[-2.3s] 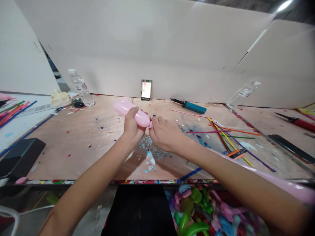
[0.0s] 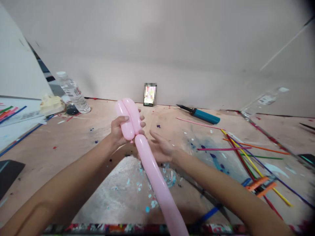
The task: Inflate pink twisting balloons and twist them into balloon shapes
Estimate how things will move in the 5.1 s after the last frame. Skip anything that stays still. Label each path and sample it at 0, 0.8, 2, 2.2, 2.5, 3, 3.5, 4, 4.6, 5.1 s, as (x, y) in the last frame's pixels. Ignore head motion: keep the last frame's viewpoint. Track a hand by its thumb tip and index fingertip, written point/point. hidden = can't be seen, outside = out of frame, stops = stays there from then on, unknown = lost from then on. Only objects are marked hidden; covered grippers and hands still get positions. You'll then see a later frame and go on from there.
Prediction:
long pink twisting balloon: (150, 164) (173, 234) (166, 211) (165, 212) (165, 215) (166, 216) (166, 207) (164, 204) (166, 218) (163, 214)
left hand: (131, 121)/(140, 113) (135, 159)/(151, 145) (137, 157)/(150, 135) (136, 157)/(149, 137) (137, 158)/(150, 137) (133, 153)/(149, 136) (144, 148)/(152, 142) (150, 156)/(156, 142) (144, 162)/(158, 148) (144, 160)/(154, 147)
right hand: (148, 130)/(137, 146) (159, 175)/(148, 185) (152, 167)/(146, 180) (153, 171)/(144, 179) (150, 178)/(144, 184) (154, 173)/(145, 187) (156, 157)/(152, 186) (155, 157)/(145, 175) (149, 177)/(144, 192) (150, 176)/(145, 187)

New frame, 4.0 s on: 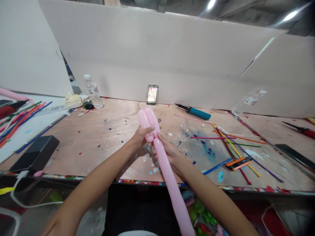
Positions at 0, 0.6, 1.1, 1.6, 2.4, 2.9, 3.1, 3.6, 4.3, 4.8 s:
long pink twisting balloon: (163, 161) (165, 164) (163, 164) (167, 164) (167, 168) (185, 162) (209, 157) (224, 161) (222, 161) (221, 170)
left hand: (155, 128)/(158, 123) (151, 130)/(160, 125) (151, 130)/(157, 126) (148, 126)/(156, 123) (150, 136)/(162, 131) (147, 131)/(147, 122) (144, 131)/(147, 125) (145, 132)/(149, 128) (145, 126)/(149, 132) (151, 145)/(158, 139)
right hand: (157, 134)/(151, 146) (154, 143)/(151, 153) (154, 144)/(150, 152) (156, 141)/(155, 150) (158, 145)/(152, 150) (182, 130)/(175, 138) (194, 134)/(192, 131) (201, 138)/(204, 126) (201, 137)/(203, 125) (195, 141)/(198, 128)

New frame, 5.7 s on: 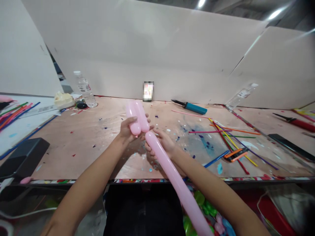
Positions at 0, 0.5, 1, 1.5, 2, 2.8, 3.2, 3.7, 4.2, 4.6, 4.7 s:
long pink twisting balloon: (161, 155) (162, 157) (162, 156) (163, 154) (161, 154) (161, 150) (161, 154) (187, 149) (220, 154) (207, 150) (206, 148)
left hand: (137, 119)/(146, 116) (138, 118)/(148, 114) (140, 120)/(150, 117) (137, 118)/(147, 114) (134, 117)/(146, 112) (134, 115)/(143, 110) (137, 117)/(147, 112) (135, 122)/(130, 113) (128, 137)/(127, 138) (127, 144)/(127, 143) (127, 142)/(126, 142)
right hand: (152, 129)/(148, 145) (150, 130)/(148, 140) (151, 131)/(148, 139) (152, 129)/(148, 139) (152, 131)/(147, 139) (153, 127)/(146, 138) (150, 132)/(149, 144) (170, 127)/(167, 129) (182, 148)/(180, 145) (174, 149)/(173, 147) (174, 147)/(173, 146)

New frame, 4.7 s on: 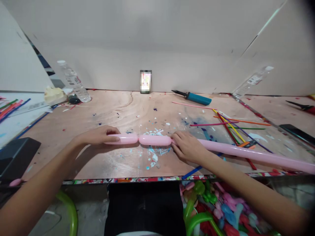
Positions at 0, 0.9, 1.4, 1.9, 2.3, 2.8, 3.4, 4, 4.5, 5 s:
long pink twisting balloon: (209, 145) (208, 143) (209, 144) (207, 143) (207, 144) (202, 137) (195, 133) (188, 137) (201, 147) (186, 137)
right hand: (173, 143)/(172, 142) (169, 138)/(170, 137) (170, 138)/(171, 137) (169, 141)/(168, 135) (168, 142)/(166, 137) (169, 141)/(166, 135) (163, 140)/(162, 135) (159, 141)/(158, 137) (153, 143)/(154, 144) (155, 140)/(156, 138)

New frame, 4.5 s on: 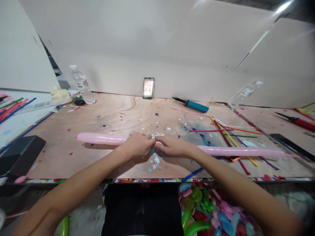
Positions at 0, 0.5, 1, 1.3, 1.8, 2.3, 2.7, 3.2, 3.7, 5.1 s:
long pink twisting balloon: (201, 150) (187, 140) (189, 144) (198, 149) (191, 143) (190, 145) (197, 150) (197, 150) (200, 149) (205, 141)
left hand: (152, 145)/(151, 144) (155, 146)/(151, 144) (158, 146)/(153, 143) (154, 144)/(152, 138) (153, 143)/(151, 137) (152, 146)/(153, 137) (156, 152)/(158, 146) (142, 138)/(141, 132) (141, 139)/(139, 141) (142, 133)/(144, 129)
right hand: (156, 145)/(156, 147) (158, 143)/(159, 141) (159, 146)/(159, 141) (161, 147)/(160, 141) (159, 146)/(160, 138) unknown

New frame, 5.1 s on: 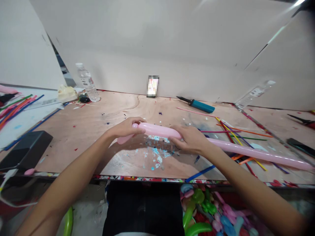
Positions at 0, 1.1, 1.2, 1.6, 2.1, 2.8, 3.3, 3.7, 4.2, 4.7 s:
long pink twisting balloon: (212, 142) (163, 124) (158, 124) (200, 132) (188, 109) (199, 123) (184, 103) (189, 105) (172, 130) (171, 130)
left hand: (146, 132)/(147, 128) (141, 129)/(137, 123) (143, 126)/(141, 122) (157, 127)/(155, 124) (153, 114)/(150, 118) (153, 109)/(154, 105) (148, 105)/(149, 100) (148, 107)/(149, 104) (144, 91)/(153, 90) (143, 93)/(149, 84)
right hand: (171, 138)/(170, 128) (164, 129)/(163, 120) (160, 128)/(158, 120) (159, 127)/(160, 125) (156, 117)/(154, 112) (156, 114)/(157, 109) (159, 108)/(159, 103) (160, 111)/(161, 104) (149, 101)/(143, 103) (152, 105)/(147, 116)

